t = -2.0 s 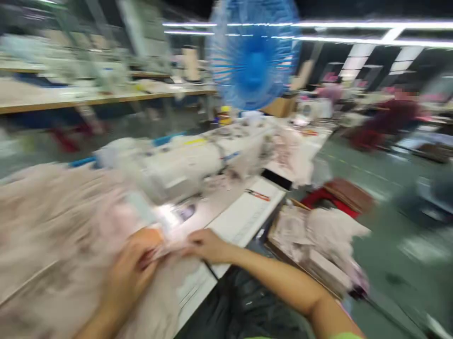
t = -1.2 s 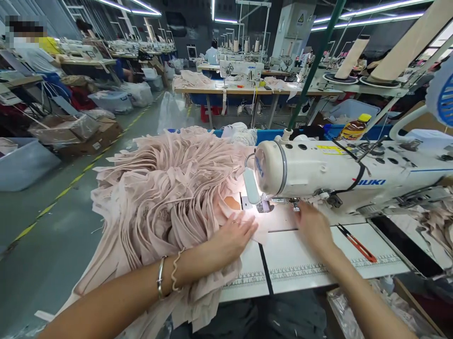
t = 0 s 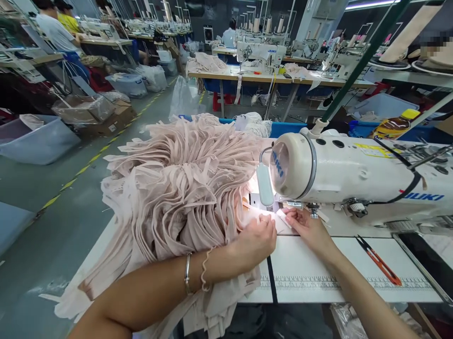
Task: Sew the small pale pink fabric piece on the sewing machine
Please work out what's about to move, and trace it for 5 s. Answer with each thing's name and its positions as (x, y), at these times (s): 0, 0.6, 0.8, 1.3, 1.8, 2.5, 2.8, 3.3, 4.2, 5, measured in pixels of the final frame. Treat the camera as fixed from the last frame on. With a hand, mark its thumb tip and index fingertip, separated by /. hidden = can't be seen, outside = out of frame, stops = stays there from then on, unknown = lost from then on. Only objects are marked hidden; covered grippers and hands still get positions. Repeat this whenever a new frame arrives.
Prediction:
pale pink fabric garment piece: (260, 217) (273, 230) (273, 233) (274, 232) (274, 231) (275, 231) (277, 234) (277, 234) (276, 230) (274, 227)
small pale pink fabric tab: (283, 216) (278, 237) hidden hidden hidden hidden hidden hidden hidden hidden
left hand: (271, 237)/(272, 230) (278, 232)/(270, 240) (280, 233)/(271, 241) (278, 234)/(272, 240) (277, 234)/(273, 240) (276, 233)/(272, 241) (277, 239)/(272, 244) (277, 241)/(270, 245) (282, 230)/(268, 230) (277, 229)/(275, 229)
right hand: (286, 216)/(284, 216) (279, 222)/(280, 234) (296, 221)/(292, 227) (282, 227)/(279, 232) (282, 228)/(280, 234) (292, 226)/(287, 227) (289, 222)/(287, 227) (291, 220)/(290, 227) (283, 227)/(283, 236) (295, 224)/(293, 232)

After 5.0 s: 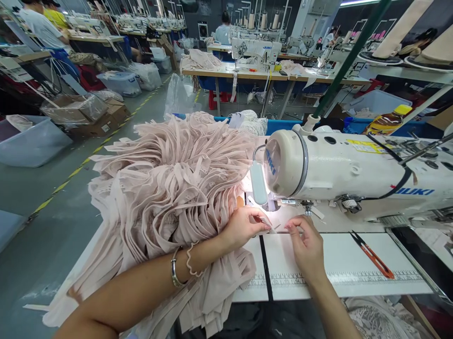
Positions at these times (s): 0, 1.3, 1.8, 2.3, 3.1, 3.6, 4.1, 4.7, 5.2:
right hand: (290, 221)/(289, 230) (285, 224)/(284, 229) (275, 226)/(275, 232) (276, 227)/(273, 229) (281, 226)/(277, 229) (298, 224)/(296, 226) (288, 225)/(286, 230) (297, 222)/(294, 228) (296, 222)/(293, 231)

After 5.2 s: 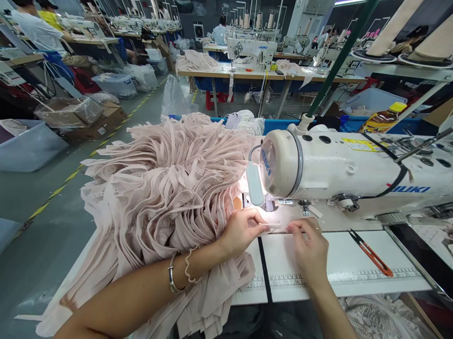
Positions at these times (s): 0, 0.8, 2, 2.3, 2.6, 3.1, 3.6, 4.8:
pale pink fabric garment piece: (270, 226) (268, 229) (260, 217) (257, 211) (256, 212) (252, 215) (252, 212) (256, 215)
small pale pink fabric tab: hidden (279, 228) (273, 222) (273, 219) (266, 219) (271, 224) (276, 224) (273, 218)
left hand: (270, 226)/(264, 229) (259, 227)/(263, 239) (251, 225)/(257, 229) (255, 226)/(256, 228) (252, 220)/(258, 222) (255, 243)/(269, 224) (259, 232)/(267, 223) (264, 227)/(271, 218)
right hand: (294, 222)/(291, 231) (292, 230)/(286, 226) (281, 215)/(280, 220) (285, 217)/(281, 219) (273, 214)/(273, 217) (274, 215)/(274, 219) (271, 226)/(269, 218) (285, 216)/(268, 206)

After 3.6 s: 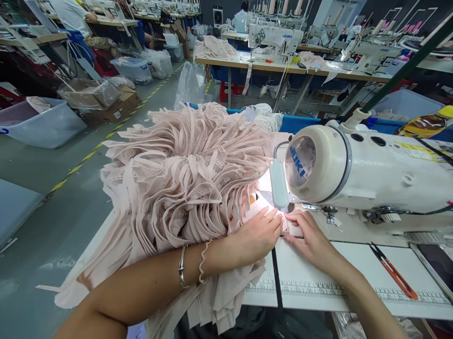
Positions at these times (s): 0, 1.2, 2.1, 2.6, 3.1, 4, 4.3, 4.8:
pale pink fabric garment piece: (265, 211) (268, 215) (266, 211) (264, 202) (261, 198) (263, 204) stops
small pale pink fabric tab: (291, 227) (287, 220) (285, 216) (279, 215) (278, 213) (280, 217) stops
left hand: (272, 233)/(281, 224) (277, 229)/(285, 220) (276, 222)/(280, 218) (265, 218)/(267, 225) (268, 211)/(269, 218) (269, 214)/(265, 224) stops
right hand: (285, 228)/(283, 219) (299, 219)/(281, 207) (298, 218)/(281, 209) (300, 219)/(280, 212) (298, 221)/(279, 207) (290, 218)/(285, 219) (291, 219)/(284, 219) (292, 227)/(277, 221)

